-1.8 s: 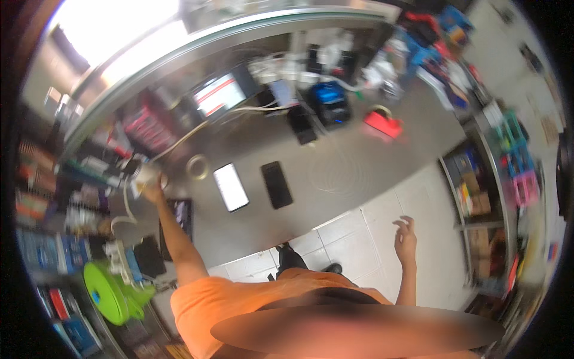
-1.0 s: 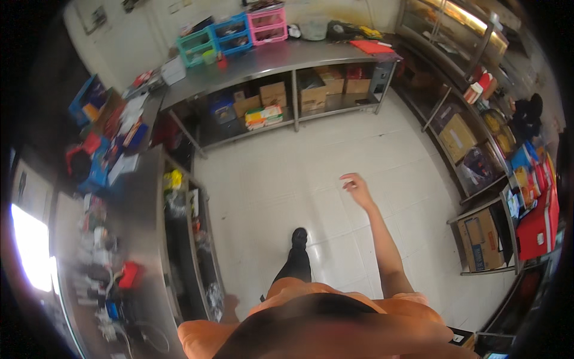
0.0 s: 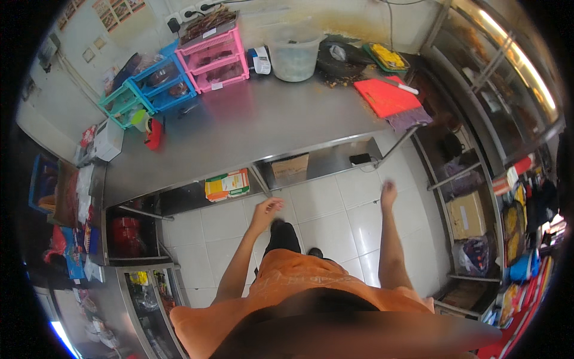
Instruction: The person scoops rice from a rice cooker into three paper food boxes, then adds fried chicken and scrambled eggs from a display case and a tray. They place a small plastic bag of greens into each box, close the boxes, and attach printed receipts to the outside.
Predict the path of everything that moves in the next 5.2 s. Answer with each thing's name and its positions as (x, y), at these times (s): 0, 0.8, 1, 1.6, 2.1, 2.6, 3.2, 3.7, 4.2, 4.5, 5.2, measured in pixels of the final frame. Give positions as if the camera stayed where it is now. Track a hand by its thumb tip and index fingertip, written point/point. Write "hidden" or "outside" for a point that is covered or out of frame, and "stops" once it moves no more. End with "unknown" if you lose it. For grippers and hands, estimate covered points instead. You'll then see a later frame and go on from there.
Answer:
white printed receipt: (261, 61) (261, 64) (256, 69) (266, 78) (267, 73) (260, 75) (273, 76) (260, 54) (256, 76) (302, 85) (452, 164)
left hand: (278, 206)/(282, 203) (232, 113)/(235, 113) (230, 114)/(232, 114) (242, 122)/(242, 118) (230, 146)/(232, 144) (230, 115)/(232, 114) (221, 129)/(224, 128) (223, 133)/(226, 132) (241, 91)/(248, 91) (301, 69)/(303, 60) (454, 176)/(467, 146)
right hand: (386, 183)/(387, 181) (265, 83)/(269, 80) (259, 90)/(259, 89) (261, 104)/(260, 100) (263, 75)/(266, 78) (255, 84)/(258, 85) (259, 59)/(263, 58) (260, 55)/(259, 52) (261, 79)/(262, 75) (313, 130)/(314, 118) (451, 184)/(452, 187)

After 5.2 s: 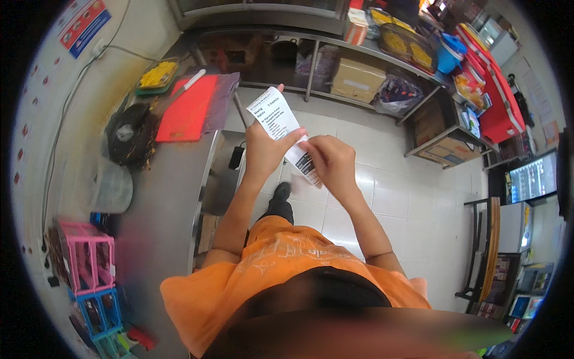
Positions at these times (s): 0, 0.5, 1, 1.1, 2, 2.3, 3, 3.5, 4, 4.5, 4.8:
white printed receipt: (283, 130) (349, 53) (380, 38) (378, 33) (372, 2) outside outside (408, 18) (490, 131) (518, 175) (522, 185)
brown paper food box: hidden hidden hidden hidden outside outside outside (442, 39) (498, 135) (524, 180) (527, 189)
brown paper food box: hidden hidden hidden hidden outside outside outside (445, 39) (502, 136) (526, 179) (529, 189)
brown paper food box: hidden hidden hidden hidden outside outside outside (446, 40) (503, 140) (527, 184) (530, 192)
left hand: (300, 132)/(279, 88) (362, 69)/(356, 56) (377, 53)/(374, 42) (378, 47)/(373, 38) (373, 6)/(373, 7) (366, 0)/outside outside (417, 26)/(417, 23) (485, 139)/(501, 132) (515, 184)/(526, 176) (519, 191)/(529, 187)
right hand: (306, 147)/(310, 146) (369, 62)/(365, 56) (383, 37)/(391, 28) (381, 34)/(388, 25) outside outside outside (443, 46)/(444, 44) (498, 137)/(498, 137) (528, 188)/(526, 189) (530, 195)/(529, 197)

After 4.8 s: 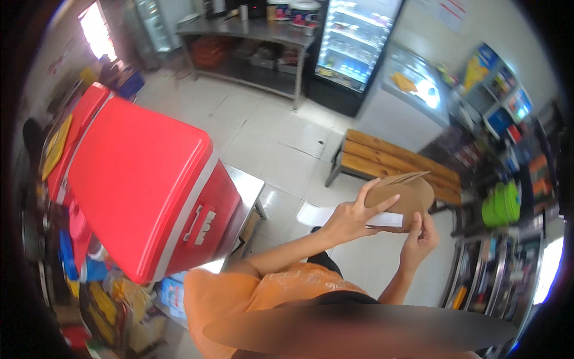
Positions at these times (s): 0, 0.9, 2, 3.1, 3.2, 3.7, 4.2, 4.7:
white printed receipt: (370, 219) (258, 57) (196, 32) (198, 28) (197, 27) (202, 23) outside outside
brown paper food box: (395, 204) (256, 44) (194, 25) (203, 21) (203, 21) (209, 18) stops
brown paper food box: (401, 198) (266, 31) (199, 18) (217, 17) stops
brown paper food box: (407, 194) (272, 26) (201, 14) (224, 10) (228, 13) (226, 18) stops
left hand: (375, 232)/(393, 196) (267, 59)/(256, 44) (201, 33)/(194, 28) (201, 29)/(196, 25) (200, 28)/(197, 24) (203, 24)/(205, 20) outside outside
right hand: (415, 214)/(413, 211) (271, 41)/(269, 36) (199, 19)/(199, 20) (217, 17)/(217, 16) (220, 21)/(221, 19) (234, 9)/(235, 7) outside outside

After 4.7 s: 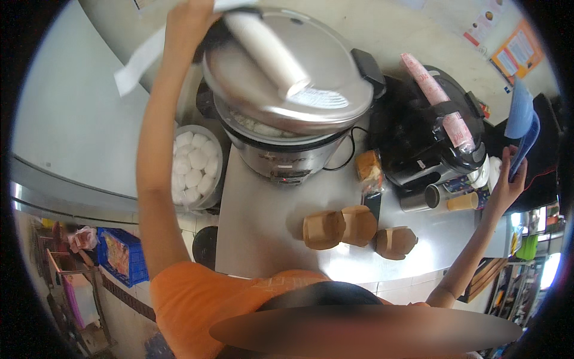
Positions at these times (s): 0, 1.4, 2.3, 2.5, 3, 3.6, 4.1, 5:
white printed receipt: (152, 49) (203, 55) (412, 91) (438, 43) (434, 24) (376, 176) (363, 165) (390, 197)
blue plastic rice scoop: (522, 121) (508, 190) (490, 144) (478, 128) (528, 125) (541, 123) (553, 131) (461, 104)
silver rice cooker lid: (287, 70) (281, 82) (302, 84) stops
black rice cooker lid: (446, 112) (446, 112) (444, 111) (467, 85) (493, 100) (491, 92) (500, 108) (507, 109)
left hand: (216, 15)/(206, 6) (193, 56)/(194, 49) (426, 91)/(424, 84) (471, 52)/(471, 39) (443, 46)/(416, 40) (389, 129)/(381, 139) (369, 114)/(364, 128) (396, 184)/(395, 176)
right hand: (503, 151)/(508, 145) (473, 203)/(476, 214) (486, 170)/(492, 161) (489, 151)/(501, 136) (525, 122)/(527, 116) (530, 120)/(530, 115) (538, 131)/(537, 131) (477, 122)/(476, 111)

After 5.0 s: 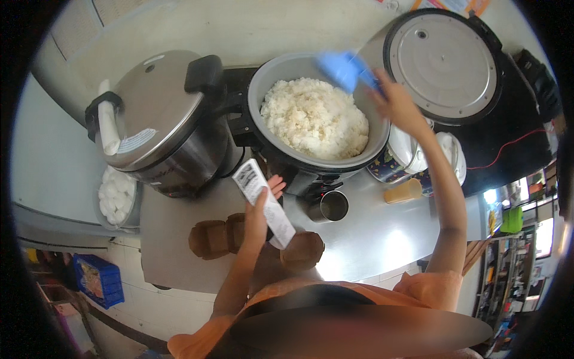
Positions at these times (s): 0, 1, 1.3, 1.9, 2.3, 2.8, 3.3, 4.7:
white printed receipt: (264, 202) (281, 191) (281, 191) (207, 214) (225, 238) (228, 232) (228, 230) (173, 235)
brown paper food box: (209, 240) (209, 240) (209, 240) (209, 240) (209, 240) (209, 240) (209, 240) (194, 224)
brown paper food box: (237, 232) (237, 232) (237, 232) (237, 232) (247, 243) (242, 234) (241, 230) (248, 229)
blue plastic rice scoop: (345, 70) (318, 137) (319, 138) (321, 124) (251, 222) (248, 226) (241, 236) (308, 123)
left hand: (264, 187)/(272, 177) (289, 189)/(292, 174) (287, 189)/(292, 174) (213, 211)/(229, 202) (227, 247)/(220, 244) (228, 242)/(223, 241) (228, 240)/(224, 238) (180, 237)/(173, 237)
right hand: (375, 87)/(376, 74) (341, 141)/(341, 134) (342, 141)/(341, 134) (342, 137)/(349, 143) (272, 229)/(271, 218) (270, 229)/(267, 221) (256, 229)/(256, 227) (330, 127)/(332, 121)

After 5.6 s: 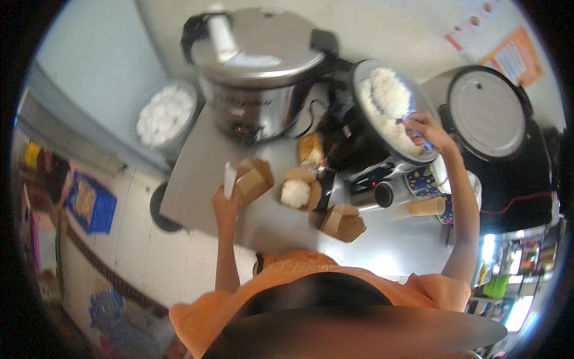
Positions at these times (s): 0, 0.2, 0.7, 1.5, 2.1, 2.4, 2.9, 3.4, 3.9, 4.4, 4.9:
white printed receipt: (230, 180) (235, 181) (231, 186) (225, 184) (210, 181) (204, 186) (203, 181) (211, 182) (219, 174) (234, 180) (243, 178)
brown paper food box: (251, 180) (258, 182) (257, 195) (257, 189) stops
blue plastic rice scoop: (393, 97) (335, 123) (255, 179) (272, 159) (398, 101) (392, 120) (384, 122) (370, 87) (389, 111) (376, 210) (352, 221)
left hand: (235, 189)/(232, 187) (240, 192)/(237, 192) (237, 195)/(237, 198) (233, 192)/(230, 193) (222, 178)/(220, 179) (216, 182)/(214, 183) (216, 179)/(214, 180) (223, 180)/(220, 180) (233, 173)/(230, 173) (249, 180)/(245, 180) (261, 178)/(255, 178)
right hand: (403, 122)/(398, 127) (353, 147)/(353, 151) (283, 183)/(276, 169) (300, 166)/(304, 165) (418, 107)/(417, 102) (413, 126)/(413, 122) (400, 129)/(402, 128) (389, 99)/(392, 97) (401, 130)/(402, 134) (386, 227)/(388, 221) (368, 238)/(369, 228)

